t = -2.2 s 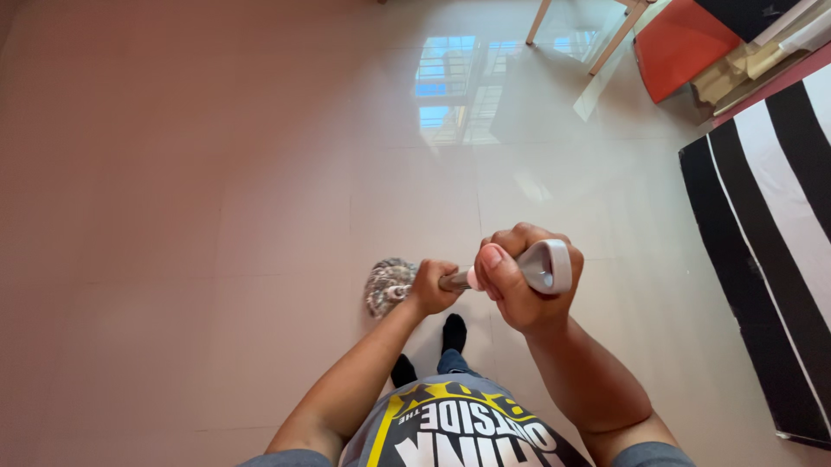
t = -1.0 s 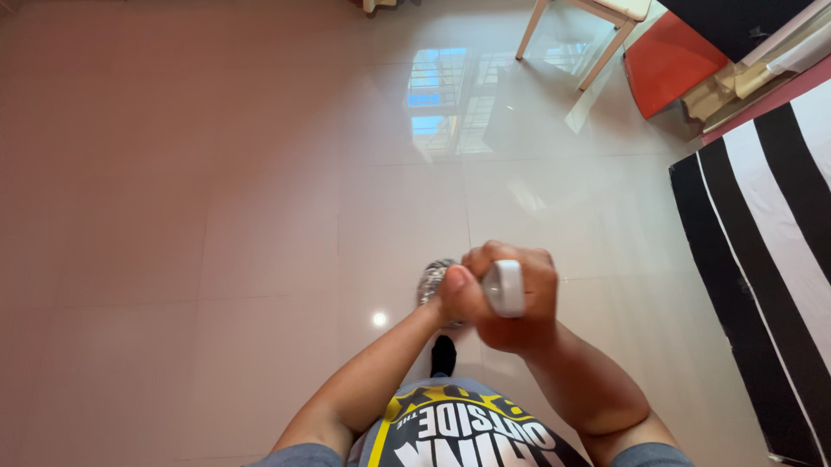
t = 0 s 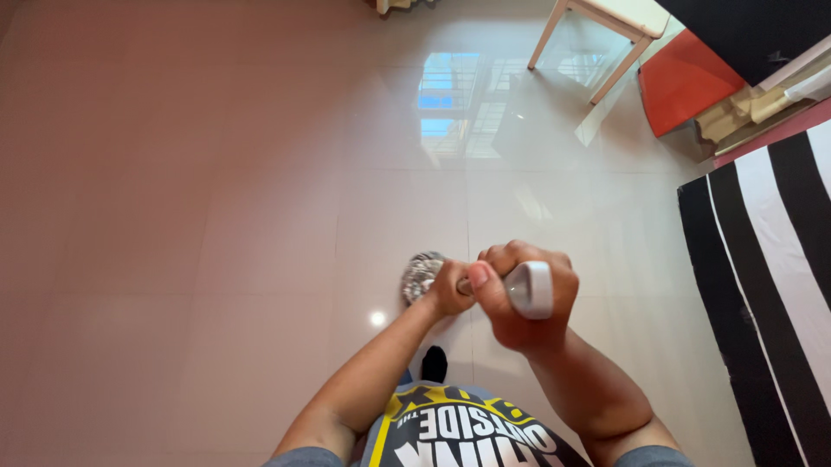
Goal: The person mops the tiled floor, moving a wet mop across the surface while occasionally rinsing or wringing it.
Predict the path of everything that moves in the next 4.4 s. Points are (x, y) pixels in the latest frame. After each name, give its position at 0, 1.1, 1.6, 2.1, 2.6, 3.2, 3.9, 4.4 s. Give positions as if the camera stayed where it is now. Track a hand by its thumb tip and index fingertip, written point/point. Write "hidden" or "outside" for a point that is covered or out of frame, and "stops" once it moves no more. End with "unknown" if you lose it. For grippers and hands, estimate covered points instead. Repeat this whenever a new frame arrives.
spin mop with gray handle and round string head: (464, 287) (435, 233) (386, 217) (408, 201) (391, 176) (444, 151) (453, 129) (423, 107)
left hand: (483, 289)/(473, 286) (467, 249)/(456, 249) (413, 236)/(400, 238) (445, 226)/(436, 227) (405, 204)/(392, 204) (473, 186)/(464, 183) (465, 165)/(454, 165) (438, 149)/(429, 150)
right hand: (480, 264)/(498, 288) (411, 182)/(426, 202) (391, 158)/(407, 183) (362, 141)/(378, 160) (428, 106)/(443, 128) (420, 75)/(436, 91) (476, 37)/(491, 64) (443, 14)/(457, 36)

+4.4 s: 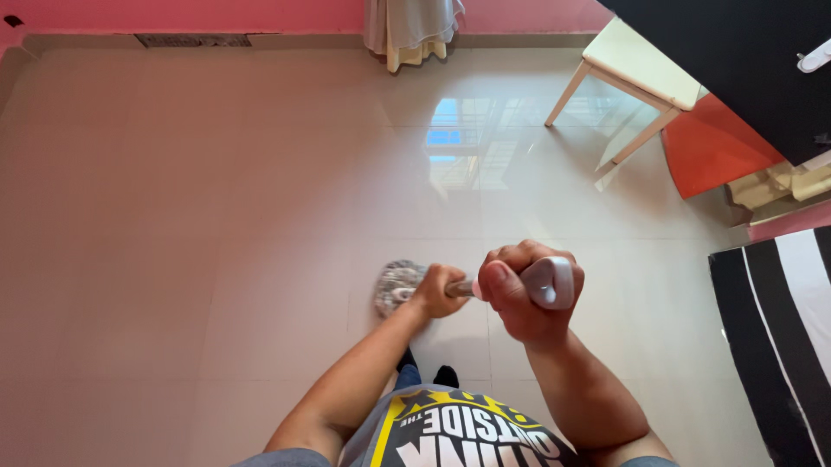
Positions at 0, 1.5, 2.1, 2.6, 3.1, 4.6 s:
spin mop with gray handle and round string head: (457, 289) (453, 215) (461, 184) (492, 163) (435, 144) (461, 67)
left hand: (467, 294)/(456, 293) (468, 233)/(455, 233) (463, 210)/(452, 211) (508, 190)/(500, 188) (442, 177)/(430, 177) (486, 111)/(482, 107)
right hand: (497, 267)/(514, 291) (478, 150)/(500, 180) (515, 117)/(534, 141) (507, 86)/(523, 111) (480, 69)/(495, 89) outside

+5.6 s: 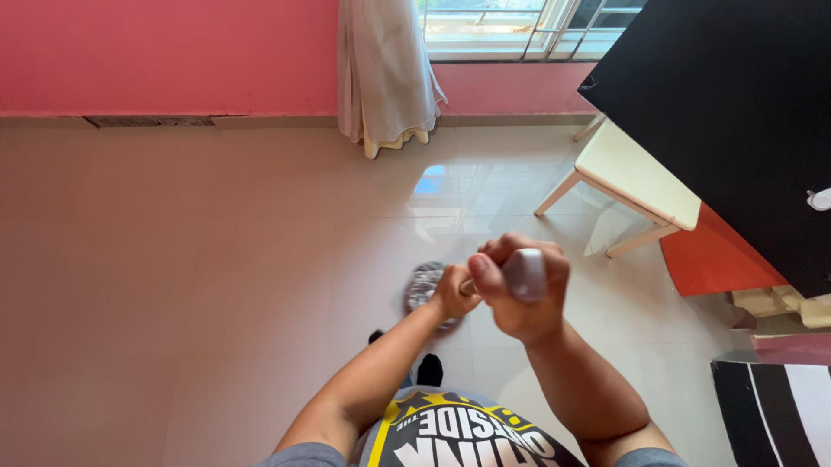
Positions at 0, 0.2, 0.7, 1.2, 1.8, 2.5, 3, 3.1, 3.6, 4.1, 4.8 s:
spin mop with gray handle and round string head: (469, 288) (465, 281) (413, 250) (413, 210) (355, 169) (382, 162) (381, 181) (396, 169) (383, 135) (370, 124) (378, 73)
left hand: (486, 289)/(474, 287) (488, 282)/(483, 279) (421, 261)/(408, 262) (440, 213)/(435, 204) (394, 134)/(375, 154) (393, 114)/(364, 129) (436, 114)/(421, 117) (425, 106)/(410, 108) (424, 73)/(399, 66) (364, 32)/(342, 46) outside
right hand: (479, 256)/(500, 282) (443, 244)/(464, 262) (457, 204)/(473, 226) (416, 185)/(427, 135) (423, 171)/(398, 179) (388, 142)/(388, 156) (369, 198)/(361, 207) (398, 180)/(384, 184) (393, 152)/(381, 153) (381, 147)/(382, 151) (374, 101)/(369, 104)

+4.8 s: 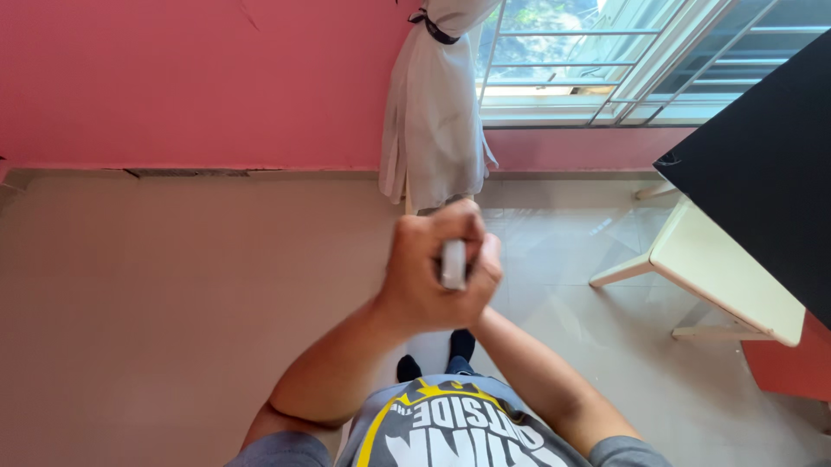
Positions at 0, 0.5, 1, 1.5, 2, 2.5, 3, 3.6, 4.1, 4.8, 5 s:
spin mop with gray handle and round string head: (453, 272) (467, 247) (476, 219) (435, 180) (387, 119) (420, 138) (438, 99) (529, 114) (605, 37) (529, 114) (514, 140)
left hand: (487, 246)/(461, 263) (498, 203)/(468, 220) (516, 171)/(487, 190) (462, 124)/(432, 137) (399, 66)/(369, 80) (402, 53)/(376, 70) (479, 24)/(453, 35) (606, 16)/(574, 22) (661, 6)/outside (536, 103)/(551, 68) (463, 139)/(477, 113)
right hand: (437, 257)/(429, 255) (454, 251)/(455, 250) (452, 209)/(448, 212) (424, 173)/(424, 180) (372, 110)/(377, 113) (417, 172)/(419, 166) (420, 126)/(415, 126) (517, 133)/(513, 136) (636, 75)/(636, 85) (544, 191)/(543, 182) (505, 206)/(511, 192)

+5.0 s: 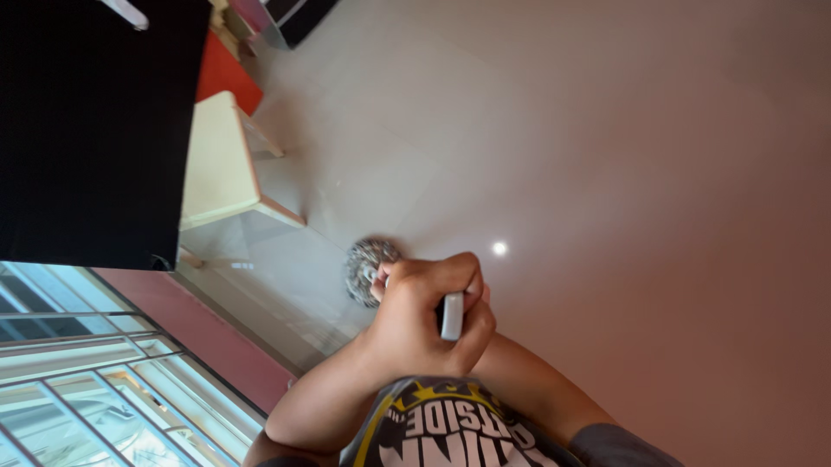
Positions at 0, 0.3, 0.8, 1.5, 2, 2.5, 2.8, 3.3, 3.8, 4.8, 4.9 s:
spin mop with gray handle and round string head: (405, 288) (479, 311) (502, 300) (468, 252) (464, 196) (543, 166) (535, 121) (558, 58) outside outside outside
left hand: (476, 300)/(452, 312) (524, 298)/(488, 317) (562, 316)/(528, 314) (484, 203)/(445, 201) (517, 186)/(493, 186) (565, 147)/(530, 143) (609, 157)/(594, 149) (575, 45)/(540, 38) (573, 0)/outside outside outside
right hand: (439, 249)/(424, 258) (525, 288)/(494, 287) (524, 278)/(502, 283) (450, 259)/(459, 262) (437, 197)/(452, 205) (581, 158)/(577, 175) (613, 132)/(581, 138) (629, 42)/(597, 67) outside/(549, 18) outside outside

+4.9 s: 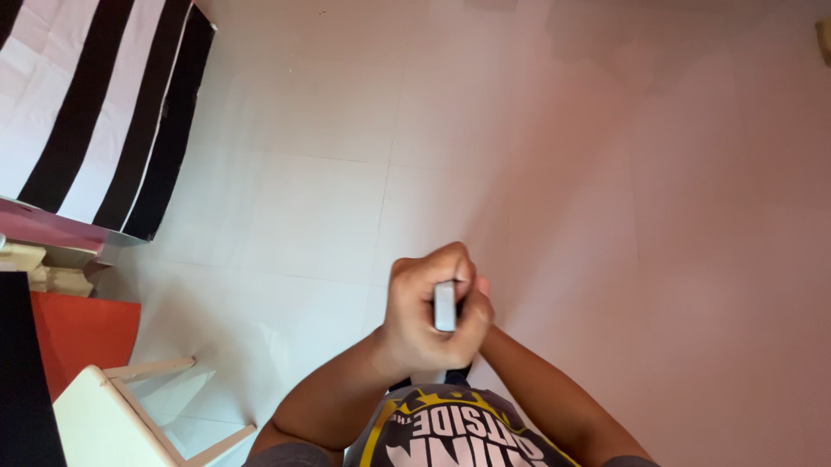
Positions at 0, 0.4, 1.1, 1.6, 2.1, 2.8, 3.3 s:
spin mop with gray handle and round string head: (444, 304) (469, 266) (506, 254) (458, 202) (434, 164) (419, 98) (457, 97)
left hand: (478, 284)/(448, 303) (468, 250)/(435, 271) (525, 197)/(496, 212) (534, 151)/(511, 170) (446, 106)/(430, 124) (441, 59)/(429, 88) (454, 28)/(447, 58)
right hand: (500, 296)/(470, 299) (484, 237)/(490, 246) (477, 266)/(490, 264) (420, 225)/(432, 226) (413, 175)/(431, 183) (463, 88)/(437, 116) (435, 106)/(454, 120)

